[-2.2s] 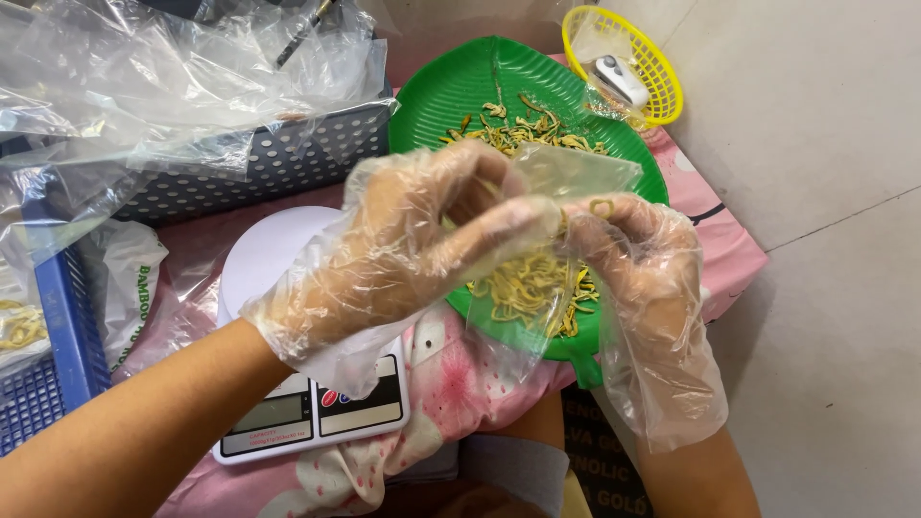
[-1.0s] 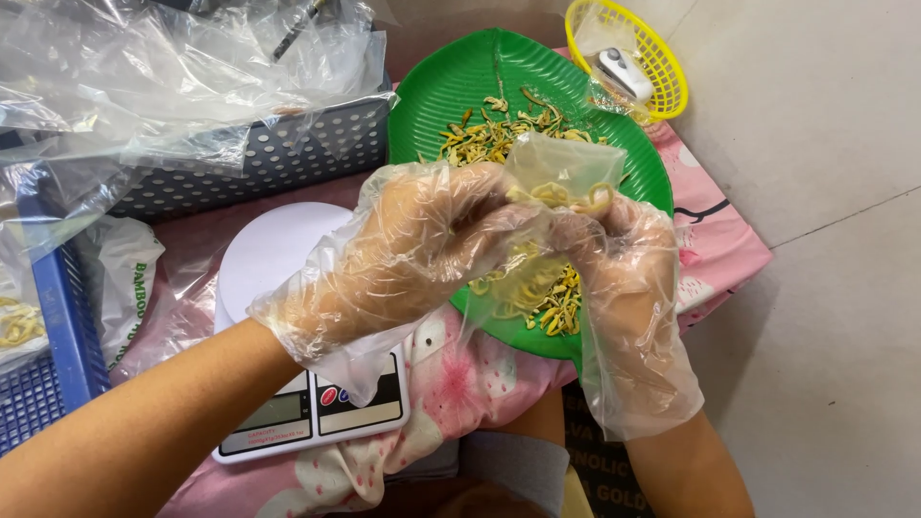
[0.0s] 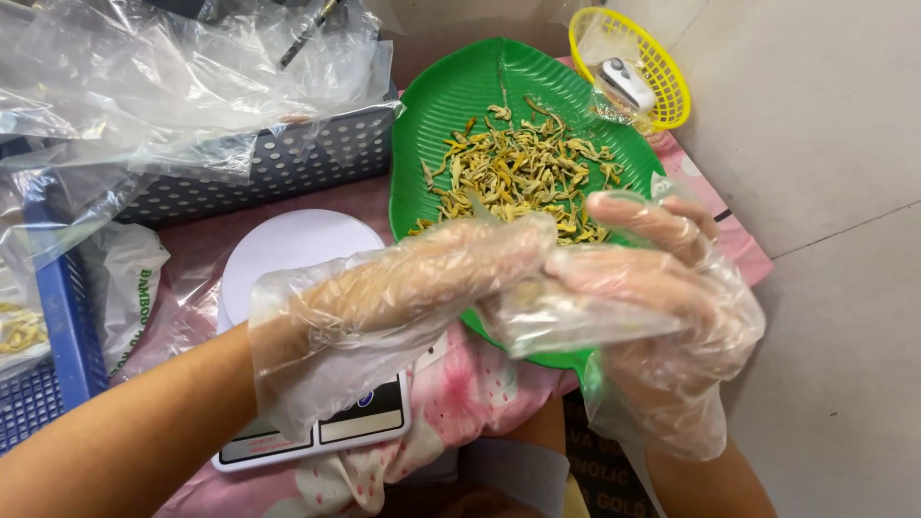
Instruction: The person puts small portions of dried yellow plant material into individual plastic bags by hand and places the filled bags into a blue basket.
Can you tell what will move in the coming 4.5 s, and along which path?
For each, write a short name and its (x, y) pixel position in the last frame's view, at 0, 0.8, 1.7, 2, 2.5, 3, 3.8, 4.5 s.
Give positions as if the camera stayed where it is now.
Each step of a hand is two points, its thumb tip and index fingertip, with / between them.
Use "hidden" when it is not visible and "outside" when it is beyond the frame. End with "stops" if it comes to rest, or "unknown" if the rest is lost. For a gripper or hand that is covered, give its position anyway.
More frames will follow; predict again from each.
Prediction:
small clear plastic bag with dried yellow strips: (554, 305) (534, 234) (539, 230) (546, 229) (555, 211) (564, 290) (538, 241) (362, 328)
left hand: (508, 215)/(593, 292) (531, 275)/(581, 249) (533, 314)/(564, 252) (546, 267)/(550, 264) (524, 210)/(513, 194) (562, 326)/(584, 237) (523, 202)/(513, 222) (375, 299)/(344, 332)
right hand: (603, 295)/(604, 290) (554, 260)/(546, 283) (546, 251)/(596, 217) (543, 251)/(555, 201) (545, 259)/(543, 244) (569, 281)/(568, 268) (572, 230)/(557, 192) (454, 265)/(464, 255)

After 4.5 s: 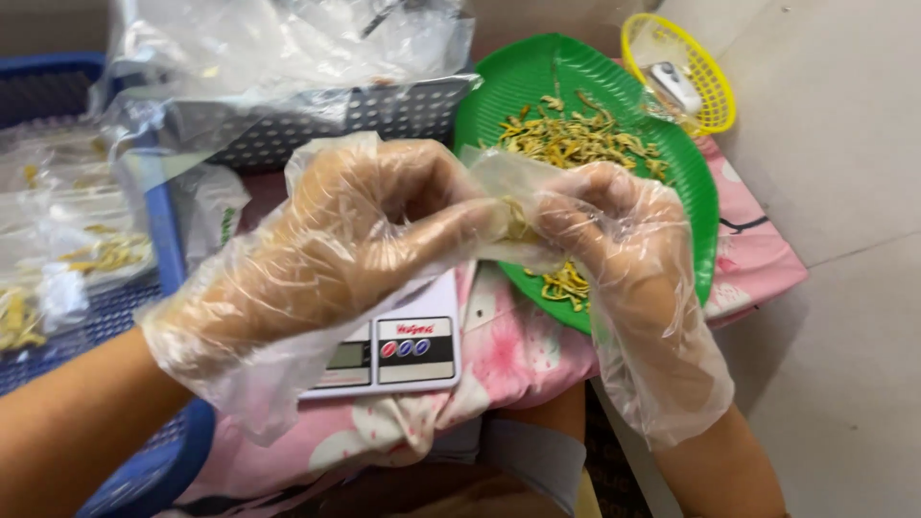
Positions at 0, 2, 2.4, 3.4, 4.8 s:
small clear plastic bag with dried yellow strips: (515, 213) (76, 312) (32, 316) outside outside
small clear plastic bag: hidden hidden hidden (275, 82) (590, 204)
left hand: (494, 215)/(455, 248) (133, 348)/(110, 317) (111, 329)/(88, 316) (292, 154)/(261, 128) (551, 104)/(522, 130)
right hand: (542, 209)/(546, 207) (130, 250)/(132, 247) (76, 270)/(103, 243) (302, 66)/(311, 71) (668, 254)/(659, 249)

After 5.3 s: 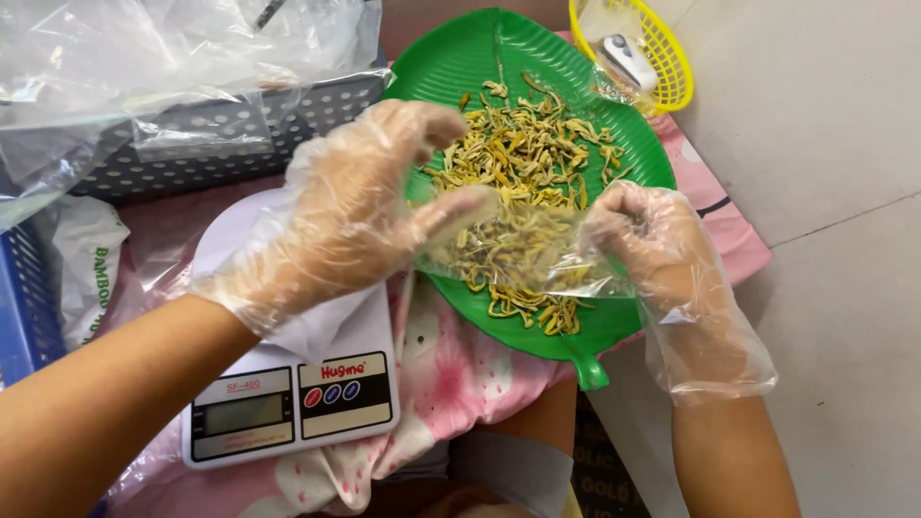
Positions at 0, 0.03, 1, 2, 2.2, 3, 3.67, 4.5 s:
small clear plastic bag: (518, 252) (517, 254) (518, 219) (505, 231) (503, 230) (509, 241) (507, 247) (511, 250)
left hand: (488, 203)/(462, 140) (497, 212)/(473, 131) (535, 212)/(496, 231) (494, 202)/(483, 226) (481, 209)/(465, 236) (486, 210)/(470, 236) (490, 215)/(473, 239) (499, 214)/(486, 242)
right hand: (587, 217)/(593, 241) (579, 218)/(583, 241) (507, 231)/(536, 257) (545, 209)/(548, 225) (555, 214)/(564, 224) (535, 258)/(530, 231) (565, 221)/(556, 202) (571, 212)/(579, 184)

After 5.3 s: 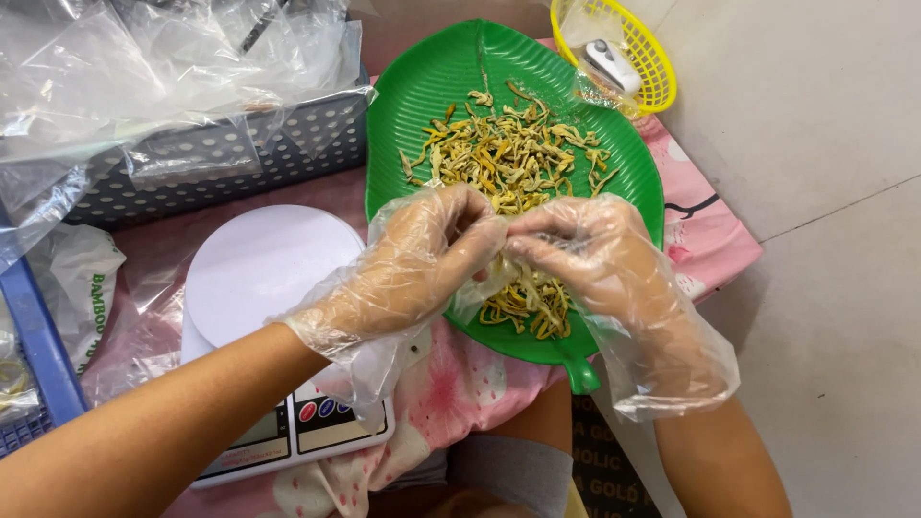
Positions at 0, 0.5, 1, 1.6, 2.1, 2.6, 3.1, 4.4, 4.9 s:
small clear plastic bag: (489, 269) (489, 266) (498, 271) (489, 233) (484, 233) (475, 234) (527, 185) (522, 181) (566, 164)
pinch of dried yellow plant strips: (507, 248) (509, 261) (497, 258) (493, 225) (502, 211) (511, 210) (522, 208) (523, 243) (538, 271)
left hand: (497, 223)/(485, 248) (499, 219)/(500, 234) (482, 212)/(486, 224) (467, 187)/(470, 207) (485, 176)/(480, 199) (500, 176)/(496, 201) (553, 241)/(531, 163) (515, 227)/(525, 211) (524, 299)/(515, 280)
right hand: (507, 244)/(503, 236) (512, 235)/(517, 214) (493, 229)/(506, 225) (529, 183)/(536, 184) (535, 220)/(533, 196) (507, 274)/(506, 242) (536, 152)/(546, 156) (614, 168)/(557, 186) (607, 143)/(619, 104)

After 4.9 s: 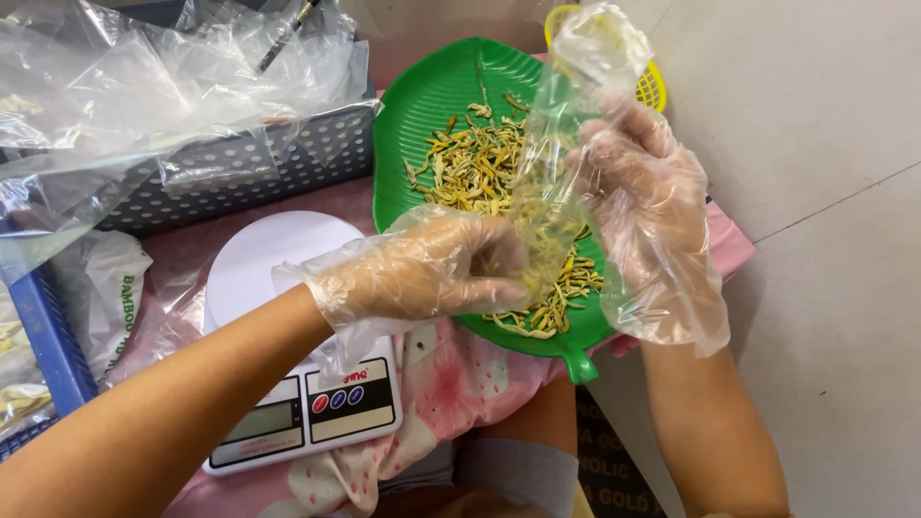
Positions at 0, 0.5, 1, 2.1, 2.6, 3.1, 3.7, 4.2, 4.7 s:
small clear plastic bag: (558, 165) (514, 182) (513, 210) (557, 158) (578, 208) (568, 143) (583, 188) (562, 175) (565, 177)
pinch of dried yellow plant strips: (535, 266) (498, 252) (510, 248) hidden (485, 304) (473, 265) (496, 285) (511, 291) (497, 293)
left hand: (523, 291)/(514, 275) (512, 192)/(497, 203) (515, 207)/(493, 213) (528, 187)/(508, 202) (510, 284)/(489, 294) (501, 216)/(492, 241) (499, 260)/(476, 270) (503, 270)/(488, 291) (507, 262)/(493, 287)
right hand: (595, 146)/(606, 110) (543, 183)/(598, 87) (522, 202)/(527, 190) (611, 115)/(611, 129) (691, 36)/(682, 69) (828, 37)/(773, 61) (767, 17)/(718, 4) (525, 167)/(502, 172) (694, 20)/(613, 21)

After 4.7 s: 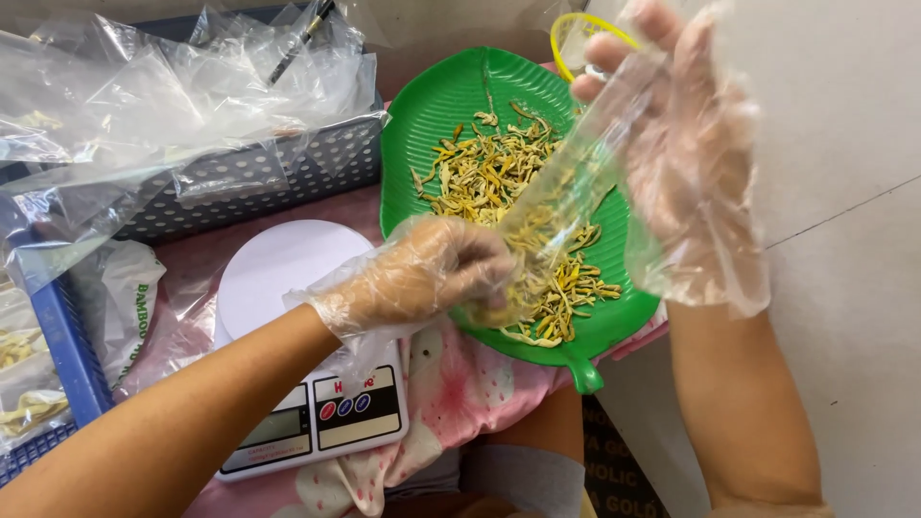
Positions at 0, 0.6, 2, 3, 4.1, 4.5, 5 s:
small clear plastic bag: (568, 187) (507, 157) (531, 232) (527, 236) (521, 255) (517, 239) (528, 241)
pinch of dried yellow plant strips: (501, 302) (498, 257) (549, 217) (549, 208) (542, 236) (522, 217) (532, 219)
left hand: (511, 270)/(497, 295) (501, 183)/(497, 196) (506, 232)/(506, 242) (521, 226)/(466, 262) (512, 199)/(498, 221) (497, 169)/(483, 186) (529, 241)/(515, 185)
right hand: (695, 37)/(616, 34) (518, 231)/(504, 237) (611, 195)/(574, 143) (667, 175)/(618, 188) (579, 188)/(560, 207) (543, 227)/(544, 228) (539, 238)/(535, 227)

